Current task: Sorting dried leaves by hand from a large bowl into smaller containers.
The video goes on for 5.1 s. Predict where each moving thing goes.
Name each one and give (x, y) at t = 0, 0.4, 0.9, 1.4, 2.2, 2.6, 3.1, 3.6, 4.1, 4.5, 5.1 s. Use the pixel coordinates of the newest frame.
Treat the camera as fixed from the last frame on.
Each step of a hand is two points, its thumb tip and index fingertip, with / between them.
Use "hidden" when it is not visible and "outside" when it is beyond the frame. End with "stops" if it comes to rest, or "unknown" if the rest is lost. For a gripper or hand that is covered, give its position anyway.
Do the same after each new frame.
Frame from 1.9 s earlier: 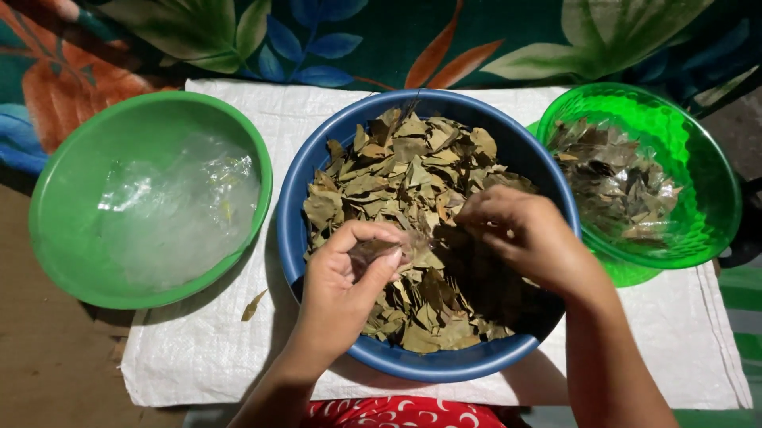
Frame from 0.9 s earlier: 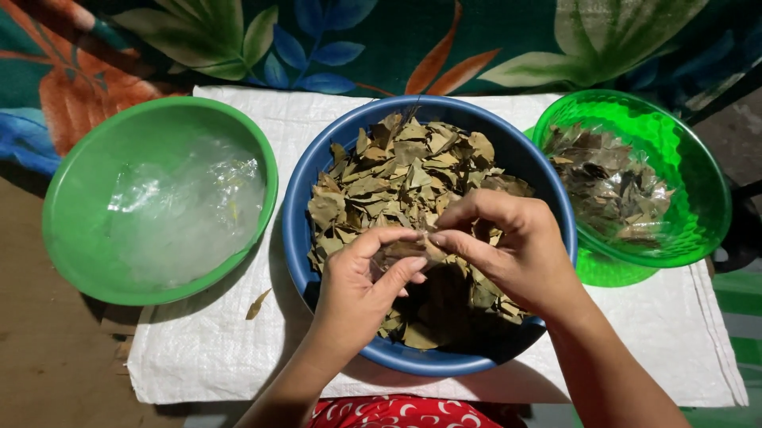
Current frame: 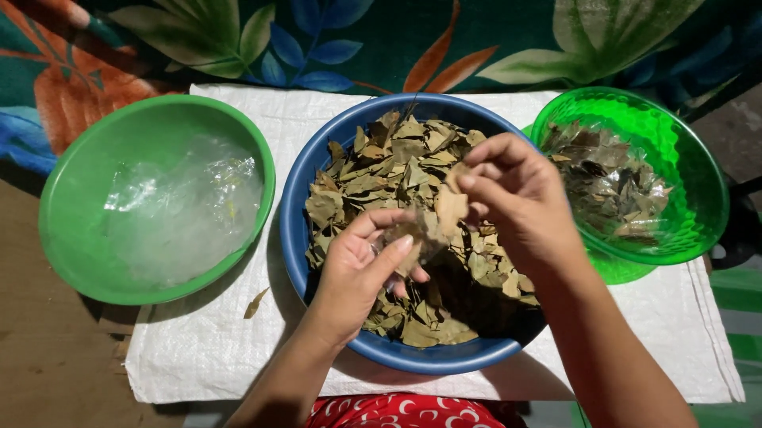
small clear plastic bag: (411, 241) (403, 244) (404, 250) (404, 243) (383, 232) (396, 229) (400, 238) (402, 238) (404, 239) (398, 240) (398, 239)
tan dried leaf: (451, 202) (429, 230) hidden hidden hidden hidden hidden hidden hidden hidden hidden
small brown dried leaf: hidden hidden (460, 210) (440, 217) (440, 195) (420, 185) (414, 202) (434, 231) (432, 230) (430, 220) hidden
left hand: (412, 245)/(415, 221) (406, 251)/(406, 234) (409, 245)/(420, 240) (399, 233)/(418, 234) (379, 217)/(380, 221) (384, 220)/(391, 223) (391, 231)/(398, 226) (400, 235)/(405, 222) (401, 231)/(402, 222) (427, 253)/(408, 222) (425, 254)/(407, 200)
right hand: (460, 180)/(471, 162) (458, 226)/(462, 222) (471, 209)/(480, 197) (452, 220)/(460, 218) (450, 196)/(458, 195) (431, 187)/(445, 188) (420, 203)/(435, 204) (447, 232)/(457, 236) (452, 228)/(456, 234) (442, 215)/(444, 207) (447, 233)/(431, 228)

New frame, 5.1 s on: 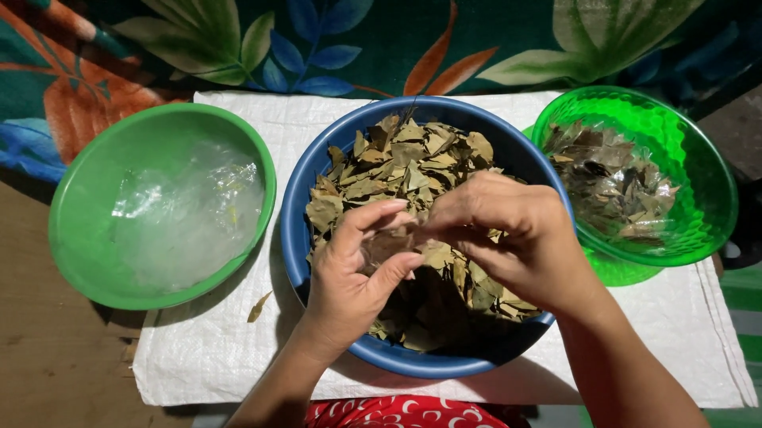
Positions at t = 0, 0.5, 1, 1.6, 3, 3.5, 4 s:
small clear plastic bag: (391, 244) (404, 248) (610, 217) (613, 212) hidden hidden hidden
left hand: (420, 257)/(400, 204) (426, 262)/(407, 192) (394, 278)/(382, 216) (389, 278)/(383, 234) (391, 278)/(392, 237) (145, 146)/(137, 123) (137, 216)/(143, 201)
right hand: (438, 238)/(423, 232) (423, 260)/(415, 248) (629, 214)/(678, 171) (606, 227)/(596, 229) (451, 252)/(430, 238) (441, 259)/(437, 249) (442, 257)/(446, 254)

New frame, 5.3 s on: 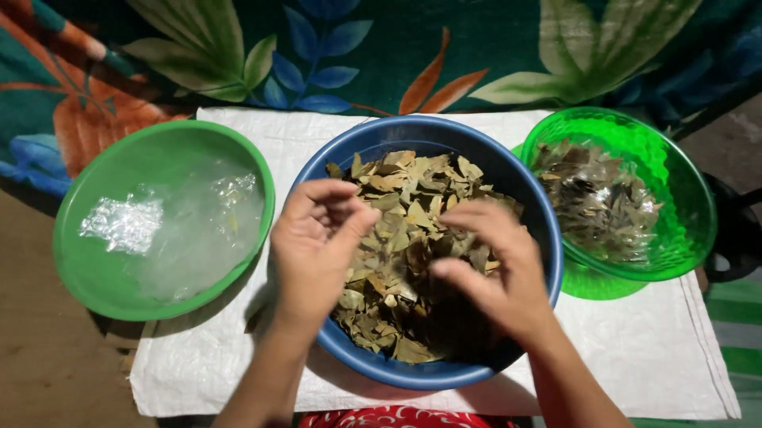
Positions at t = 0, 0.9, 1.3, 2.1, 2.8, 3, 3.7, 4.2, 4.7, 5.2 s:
small clear plastic bag: (391, 244) (417, 241) (412, 249) (404, 243) (402, 253) (402, 256) (410, 262) (401, 242) (403, 249) (405, 251)
dark dried leaf: hidden hidden hidden (446, 228) (421, 249) (411, 254) hidden hidden hidden hidden
left hand: (377, 216)/(358, 193) (427, 254)/(421, 234) (392, 247)/(395, 239) (381, 233)/(393, 234) (416, 262)/(378, 204) (416, 265)/(375, 205) (416, 264)/(418, 256) (392, 251)/(392, 230) (398, 250)/(401, 235) (400, 255)/(411, 245)
right hand: (435, 264)/(439, 221) (424, 228)/(454, 245) (472, 260)/(439, 231) (457, 235)/(461, 228) (434, 248)/(428, 240) (420, 258)/(423, 250) (426, 264)/(430, 259) (465, 239)/(459, 234) (495, 219)/(503, 203) (473, 203)/(477, 191)

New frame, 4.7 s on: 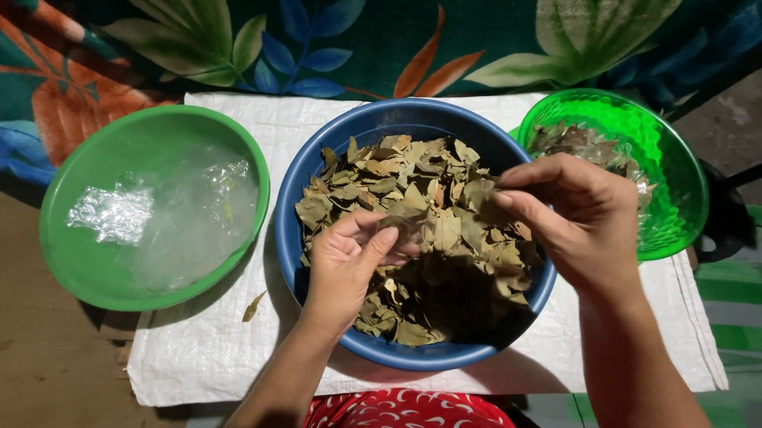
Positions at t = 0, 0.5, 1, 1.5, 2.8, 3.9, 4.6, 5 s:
small clear plastic bag: (402, 233) (404, 235) (412, 236) (417, 240) (419, 255) (421, 249) (423, 252) (439, 241)
olive green dried leaf: (481, 197) (472, 203) (444, 217) (443, 213) (434, 252) (437, 249) hidden hidden
left hand: (397, 234)/(400, 219) (400, 239)/(410, 229) (403, 243)/(406, 219) (412, 248)/(415, 223) (429, 262)/(405, 200) (444, 277)/(408, 189) (441, 267)/(422, 196) (439, 260)/(439, 227)
right hand: (495, 200)/(504, 183) (473, 184)/(477, 173) (451, 221)/(460, 204) (439, 219)/(458, 192) (453, 254)/(462, 244) (450, 250)/(450, 257) (441, 258)/(431, 243) (435, 241)/(461, 242)

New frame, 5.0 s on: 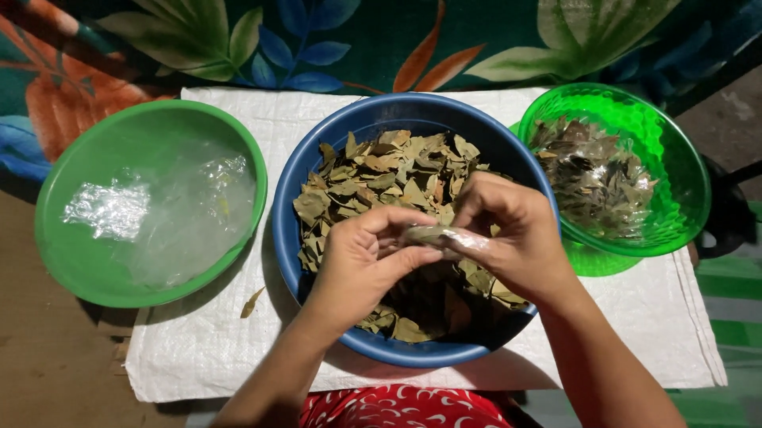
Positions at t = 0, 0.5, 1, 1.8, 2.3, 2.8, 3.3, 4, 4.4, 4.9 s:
small clear plastic bag: (438, 238) (379, 216) (390, 223) (401, 223) (399, 221) (410, 220) (423, 238) (410, 243) (417, 256) (602, 204)
brown-green dried leaf: hidden hidden (471, 219) (435, 207) (420, 205) (426, 211) (438, 234) hidden hidden hidden
left hand: (438, 257)/(438, 223) (374, 219)/(370, 195) (385, 220)/(379, 201) (392, 217)/(392, 201) (400, 219)/(400, 201) (409, 223)/(408, 205) (427, 254)/(434, 211) (430, 249)/(408, 178) (452, 280)/(404, 166) (392, 289)/(379, 225)
right hand: (434, 238)/(461, 238) (447, 222)/(439, 206) (478, 218)/(472, 214) (436, 223)/(433, 203) (438, 205)/(444, 192) (448, 214)/(440, 184) (459, 227)/(456, 218) (447, 238)/(450, 232) (434, 244)/(430, 248) (643, 198)/(652, 196)

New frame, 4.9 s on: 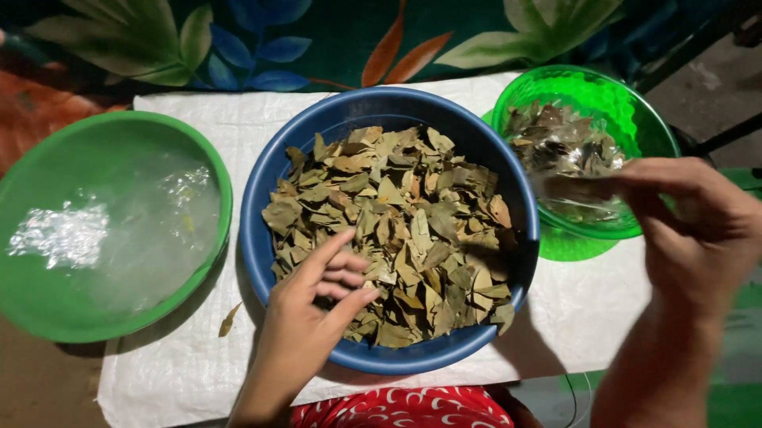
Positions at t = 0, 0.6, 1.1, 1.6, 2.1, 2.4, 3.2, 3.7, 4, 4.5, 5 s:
small clear plastic bag: (577, 190) (615, 225) (593, 212) hidden hidden hidden hidden hidden hidden hidden hidden
small clear plastic bag: hidden hidden hidden hidden hidden hidden (103, 221) (97, 218) (118, 183) (385, 211) (379, 210)
dark olive dried leaf: hidden hidden hidden hidden hidden hidden (435, 227) (448, 215) (459, 214) (419, 222) (426, 200)
left hand: (371, 294)/(352, 228) (365, 298)/(354, 253) (365, 295)/(356, 252) (371, 293)/(362, 251) (366, 297)/(359, 254) (357, 298)/(356, 257) (123, 242)/(100, 219) (61, 203)/(60, 205) (118, 146)/(83, 133) (359, 197)/(359, 193) (365, 201)/(367, 198)
right hand: (617, 181)/(626, 178) (636, 224)/(639, 222) (620, 216)/(614, 216) (554, 208)/(547, 195) (437, 239)/(428, 243) (458, 221)/(463, 212) (441, 235)/(437, 220) (461, 216)/(462, 217) (474, 215)/(470, 204) (415, 225)/(415, 219) (437, 202)/(424, 198)

